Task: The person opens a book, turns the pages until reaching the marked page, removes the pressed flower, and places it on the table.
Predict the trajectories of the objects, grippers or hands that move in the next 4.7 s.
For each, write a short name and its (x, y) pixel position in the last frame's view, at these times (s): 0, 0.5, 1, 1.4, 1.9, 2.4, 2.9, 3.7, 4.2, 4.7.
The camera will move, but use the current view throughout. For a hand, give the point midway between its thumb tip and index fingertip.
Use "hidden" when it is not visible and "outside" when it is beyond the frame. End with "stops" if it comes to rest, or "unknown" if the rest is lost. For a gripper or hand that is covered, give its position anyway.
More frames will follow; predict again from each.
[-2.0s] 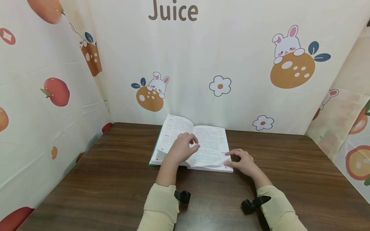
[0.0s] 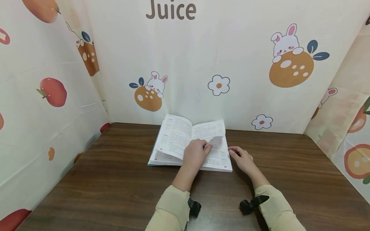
left hand: (210, 148) (195, 138) (178, 132) (166, 135) (156, 144) (153, 153) (154, 157) (154, 158) (155, 157) (156, 154)
right hand: (231, 150) (230, 150) (230, 150) (230, 150) (230, 150) (230, 151) (230, 152) (230, 153) (229, 154) (226, 160)

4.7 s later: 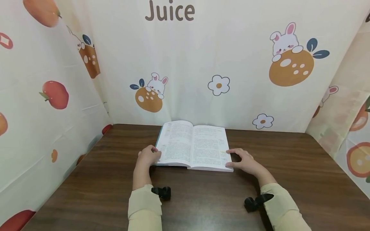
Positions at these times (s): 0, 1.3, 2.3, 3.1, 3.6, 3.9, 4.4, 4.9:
left hand: (157, 154) (161, 142) (207, 153) (216, 161) (215, 160) (214, 157) (194, 143) (172, 137)
right hand: (227, 160) (227, 159) (227, 155) (227, 154) (230, 150) (234, 145) stops

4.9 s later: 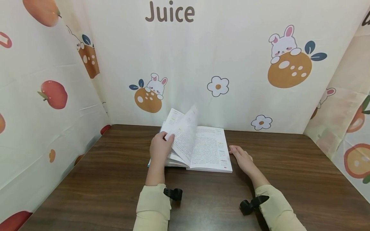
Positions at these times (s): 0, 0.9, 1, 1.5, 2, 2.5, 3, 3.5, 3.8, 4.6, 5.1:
left hand: (171, 137) (157, 157) (156, 158) (157, 159) (182, 147) (191, 155) (191, 156) (191, 154) (190, 155) (191, 146) (190, 141)
right hand: (232, 148) (232, 148) (231, 148) (232, 148) (232, 148) (232, 148) (231, 148) (232, 148) (232, 148) (228, 157) (228, 161)

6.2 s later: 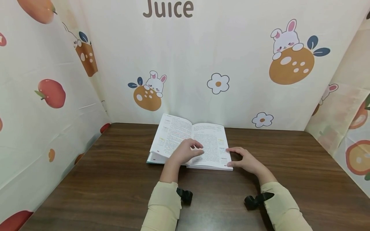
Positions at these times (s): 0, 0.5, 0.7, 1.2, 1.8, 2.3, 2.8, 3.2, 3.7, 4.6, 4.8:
left hand: (203, 151) (210, 159) (211, 160) (211, 159) (210, 154) (201, 144) (191, 140) (185, 141) (180, 134) (161, 143) (162, 143)
right hand: (228, 158) (228, 155) (228, 156) (229, 153) (231, 148) unknown

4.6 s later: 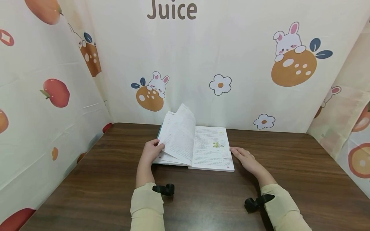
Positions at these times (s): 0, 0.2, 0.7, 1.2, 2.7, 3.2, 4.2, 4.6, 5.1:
yellow pressed flower: (218, 145) (218, 145) (218, 145) (218, 145) (218, 146) (218, 146) (237, 142) (250, 143) (249, 148)
left hand: (163, 144) (164, 143) (157, 154) (157, 159) (173, 155) (173, 155) unknown

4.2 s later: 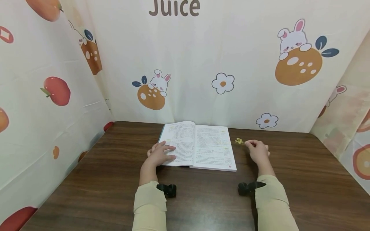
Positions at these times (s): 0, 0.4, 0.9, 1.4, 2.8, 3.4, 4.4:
paperback book with teal cover: (194, 146) (194, 146) (194, 146) (194, 146) (196, 146) (203, 145) hidden
yellow pressed flower: (240, 141) (253, 143) (251, 148) stops
right hand: (247, 143) (261, 146) (260, 151) (265, 147) (295, 148) (295, 148) unknown

